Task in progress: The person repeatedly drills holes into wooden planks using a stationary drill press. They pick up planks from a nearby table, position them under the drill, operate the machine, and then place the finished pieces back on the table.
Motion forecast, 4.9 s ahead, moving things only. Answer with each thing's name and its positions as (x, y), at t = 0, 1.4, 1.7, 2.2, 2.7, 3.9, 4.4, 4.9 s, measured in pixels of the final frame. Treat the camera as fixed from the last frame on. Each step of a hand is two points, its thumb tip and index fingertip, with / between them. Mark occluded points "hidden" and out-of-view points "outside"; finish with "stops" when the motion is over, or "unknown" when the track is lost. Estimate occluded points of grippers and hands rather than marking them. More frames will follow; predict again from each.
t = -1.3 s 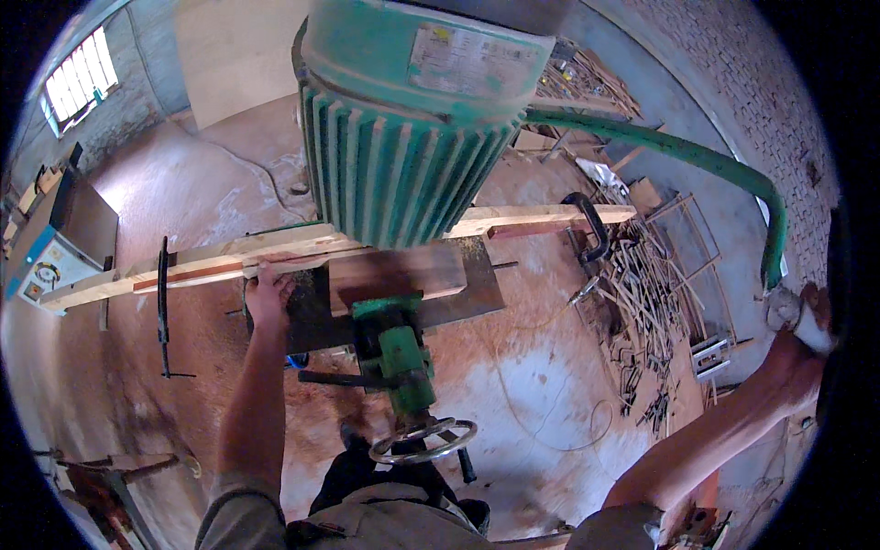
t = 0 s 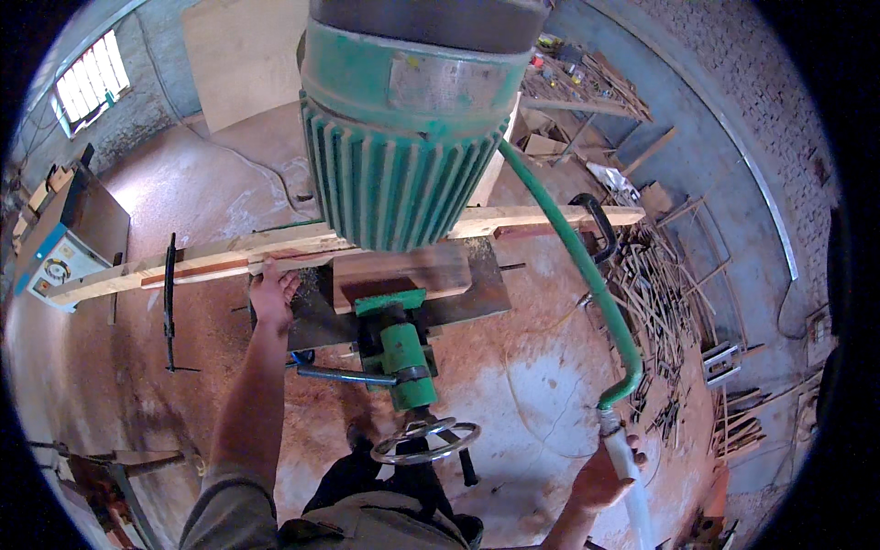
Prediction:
green feed lever with white grip: (619, 337) (571, 49) (571, 49) (571, 49) (571, 49) (756, 147) (732, 238) (662, 309)
black vise clamp lever: (344, 375) (344, 375) (344, 375) (344, 375) (328, 359) (340, 373) stops
pale drilled wooden slat: (346, 254) (377, 248) (411, 242) (419, 240) stops
left hand: (269, 259)/(278, 264) (292, 260)/(294, 267) (322, 254)/(316, 256) (338, 257)/(334, 251) (285, 307)/(281, 300) (286, 317)/(283, 307) stops
right hand: (633, 486)/(643, 455) (516, 318)/(508, 323) (490, 269)/(485, 265) (513, 270)/(499, 268) (288, 372)/(299, 370) unknown

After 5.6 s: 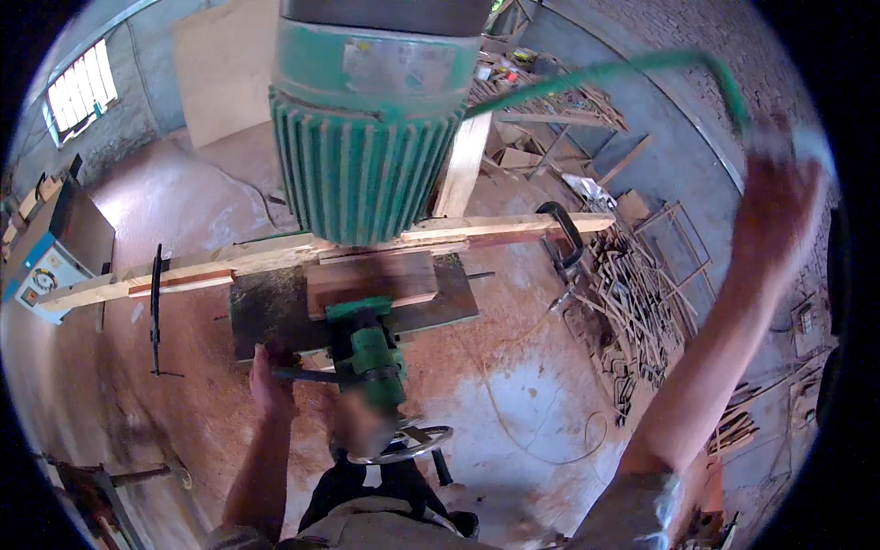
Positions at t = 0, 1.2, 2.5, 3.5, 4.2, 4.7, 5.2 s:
green feed lever with white grip: (694, 58) outside stops
black vise clamp lever: (314, 375) (433, 360) stops
pale drilled wooden slat: (393, 252) (452, 236) outside hidden hidden hidden hidden
left hand: (259, 347)/(272, 341) (334, 434)/(309, 395) unknown
right hand: (799, 182)/(781, 151) (518, 222)/(505, 226) (104, 521)/(95, 515) unknown

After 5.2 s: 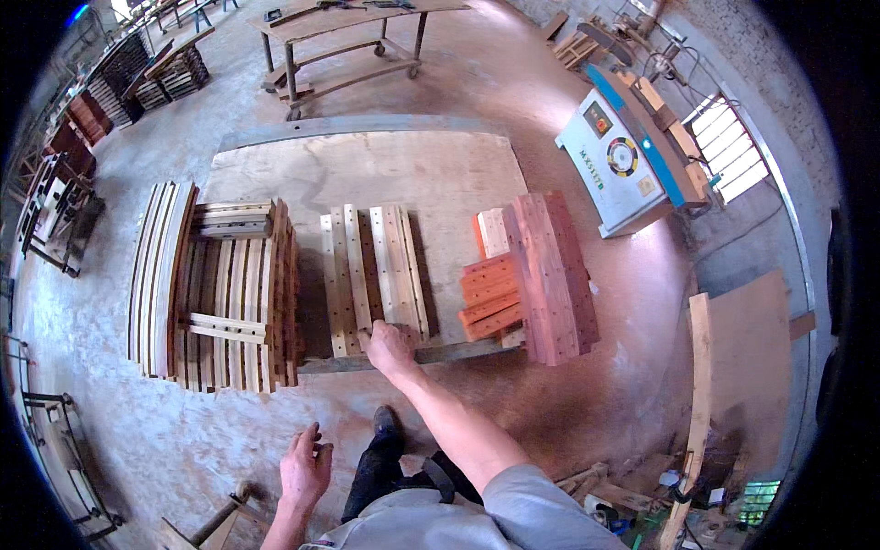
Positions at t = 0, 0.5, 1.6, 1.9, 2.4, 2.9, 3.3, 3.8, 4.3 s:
pale drilled wooden slat: (357, 272) (363, 268) (485, 440) (573, 495) (654, 527) (671, 542) (658, 546) (669, 518) (668, 496)
left hand: (329, 447)/(317, 427) (335, 423)/(329, 405) (429, 389)/(441, 377) (581, 466)/(581, 450) (684, 506)/(685, 499) (671, 538)/(679, 526) (668, 518)/(664, 516) (696, 510)/(693, 506) (693, 485)/(690, 485)
right hand: (360, 337)/(378, 334) (383, 324)/(387, 323) (547, 479)/(515, 472) (592, 524)/(568, 521) outside (661, 544)/(664, 538) outside outside outside

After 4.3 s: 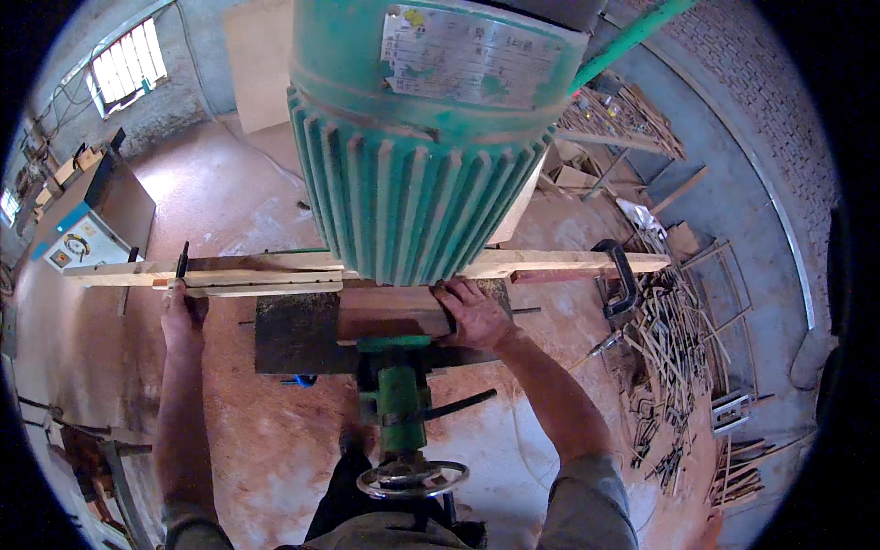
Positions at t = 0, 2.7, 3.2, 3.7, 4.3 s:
green feed lever with white grip: (639, 30) hidden (750, 334) (667, 403) (755, 338)
pale drilled wooden slat: (250, 282) (353, 281) stops
left hand: (181, 280)/(186, 281) (274, 283)/(279, 285) stops

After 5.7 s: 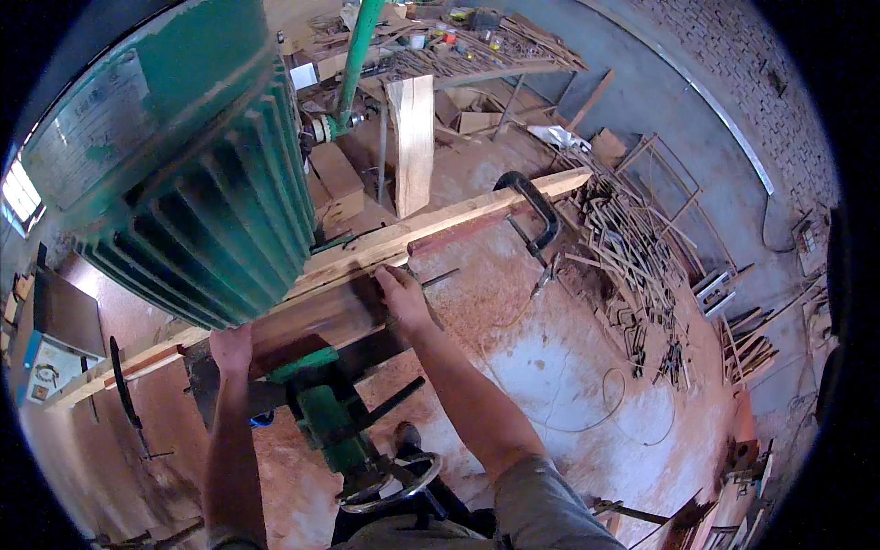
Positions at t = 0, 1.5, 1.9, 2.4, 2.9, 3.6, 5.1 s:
green feed lever with white grip: (363, 34) (363, 34) outside (709, 164) (632, 311) (712, 144) outside
pale drilled wooden slat: (319, 286) (337, 284) (337, 284) (337, 284) (337, 284) (337, 284) (432, 228)
left hand: (246, 315)/(238, 307) (235, 376)/(232, 369) (228, 381)/(225, 372) (226, 381)/(224, 373) (226, 382)/(224, 373) (220, 408)/(226, 400) (302, 508)/(269, 480)

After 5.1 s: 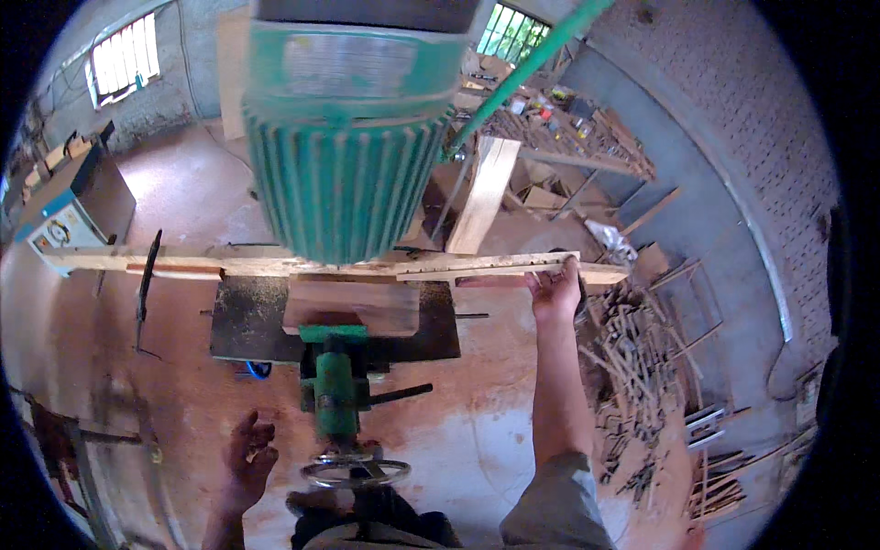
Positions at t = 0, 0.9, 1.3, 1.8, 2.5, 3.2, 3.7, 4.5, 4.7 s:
pale drilled wooden slat: (490, 265) (126, 503) hidden hidden hidden hidden hidden hidden hidden
pale drilled wooden slat: hidden hidden hidden hidden hidden hidden hidden (124, 431) (122, 374)
left hand: (272, 453)/(253, 415) (152, 549)/(143, 542) unknown
right hand: (571, 260)/(558, 258) (151, 432)/(159, 431) (143, 443)/(148, 442) (108, 485)/(111, 484) unknown

